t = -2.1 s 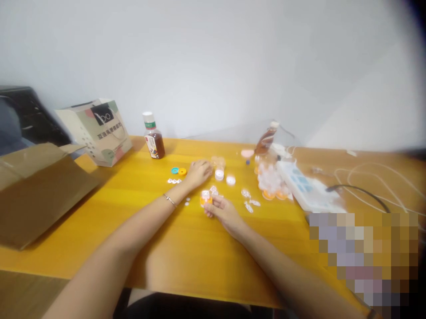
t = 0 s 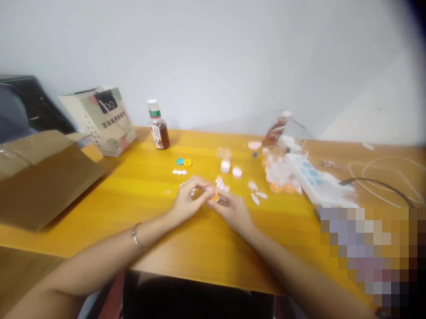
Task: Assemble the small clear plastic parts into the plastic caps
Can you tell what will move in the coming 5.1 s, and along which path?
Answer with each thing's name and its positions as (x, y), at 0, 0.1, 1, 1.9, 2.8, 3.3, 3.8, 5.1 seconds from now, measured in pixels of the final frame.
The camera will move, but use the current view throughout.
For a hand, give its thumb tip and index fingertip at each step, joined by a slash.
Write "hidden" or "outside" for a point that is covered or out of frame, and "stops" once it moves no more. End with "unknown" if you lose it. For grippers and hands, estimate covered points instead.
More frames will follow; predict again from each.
left hand: (211, 193)/(209, 189) (212, 193)/(209, 191) (209, 192)/(208, 185) (208, 192)/(213, 187) (208, 194)/(215, 176) (210, 190)/(204, 187) (213, 192)/(207, 187) (208, 192)/(216, 184)
right hand: (209, 201)/(205, 190) (209, 201)/(204, 192) (210, 202)/(207, 206) (205, 203)/(205, 203) (209, 197)/(207, 198) (208, 200)/(206, 194) (207, 201)/(206, 194) (208, 201)/(208, 204)

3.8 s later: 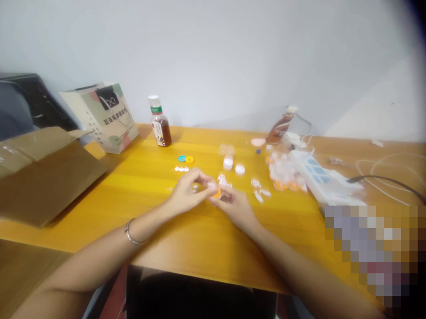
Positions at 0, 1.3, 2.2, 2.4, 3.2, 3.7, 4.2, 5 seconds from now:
orange plastic cap assembly: (217, 193) (213, 196) (217, 192) (210, 200) (210, 205) (212, 197) stops
left hand: (216, 189)/(209, 184) (211, 188)/(219, 181) (212, 187)/(218, 178) (211, 186)/(217, 183) (207, 189)/(219, 183) (210, 189)/(218, 174) (209, 187)/(213, 170) (212, 200)/(221, 192)
right hand: (210, 199)/(208, 191) (211, 199)/(210, 201) (210, 198)/(211, 199) (213, 197)/(212, 207) (218, 199)/(212, 211) (213, 197)/(212, 204) stops

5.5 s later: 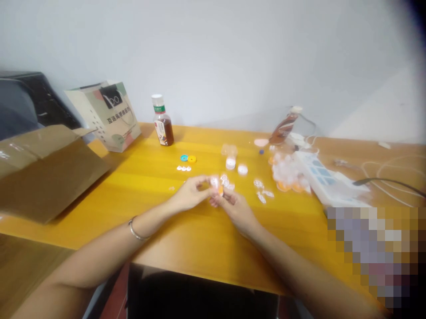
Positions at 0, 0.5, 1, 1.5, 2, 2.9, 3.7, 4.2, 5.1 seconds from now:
teal plastic cap: (184, 158) (184, 158) (184, 158) (184, 158) (184, 158) (184, 158) (184, 158) (184, 158) (211, 197)
small white plastic disc: (179, 168) (179, 168) (179, 168) (179, 168) (179, 168) (178, 166) (211, 197) (211, 200) hidden
left hand: (218, 190)/(218, 188) (219, 193)/(225, 195) (221, 201)/(219, 183) (226, 251)/(240, 218) (226, 246)/(239, 218) (180, 164)/(183, 159) (213, 200)/(217, 199) (184, 162)/(183, 152) (214, 207)/(217, 192)
right hand: (213, 195)/(211, 197) (224, 197)/(213, 202) (218, 189)/(216, 185) unknown

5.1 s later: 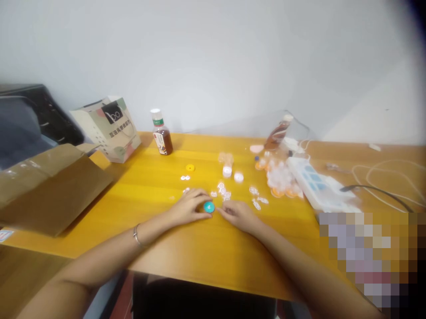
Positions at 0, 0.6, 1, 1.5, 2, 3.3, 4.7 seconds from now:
tiny clear plastic pin: hidden (171, 197) (172, 197) (196, 201) (212, 203) (210, 206) (210, 206)
left hand: (211, 216)/(214, 201) (168, 199)/(170, 198) (169, 199)/(171, 200) (194, 201)/(194, 200) (212, 202)/(212, 205) (210, 207)/(211, 206) (203, 215)/(211, 208)
right hand: (219, 209)/(229, 216) (219, 208)/(230, 216) (219, 208)/(230, 215) (217, 204)/(220, 209) (213, 203)/(215, 204) (213, 212)/(213, 200) (213, 212)/(207, 208)

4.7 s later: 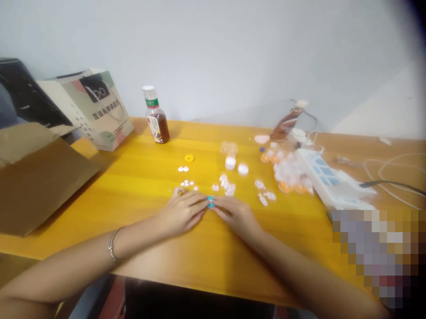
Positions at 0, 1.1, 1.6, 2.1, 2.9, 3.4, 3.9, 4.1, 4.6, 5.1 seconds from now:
small white plastic gear: hidden hidden hidden (181, 185) (188, 186) (208, 197) (207, 200) (207, 201) (208, 203) (211, 197)
right hand: (215, 208)/(208, 203) (213, 211)/(205, 207) (212, 211)/(205, 208) (211, 210)/(206, 208) (210, 209)/(211, 193) (211, 207)/(208, 198) (210, 208)/(208, 200) (210, 209)/(208, 200) (210, 211)/(208, 201) (213, 204)/(210, 192)

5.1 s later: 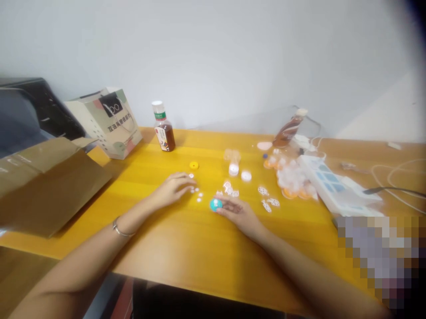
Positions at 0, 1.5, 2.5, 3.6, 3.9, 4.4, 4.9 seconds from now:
second small white plastic gear: (192, 191) (192, 191) (211, 205) (215, 207) (216, 206) stops
left hand: (194, 188)/(200, 185) (193, 192)/(194, 192) (208, 209)/(211, 208) (207, 211)/(215, 211) (205, 203)/(211, 200) (219, 179)/(223, 171) (231, 165)/(234, 156)

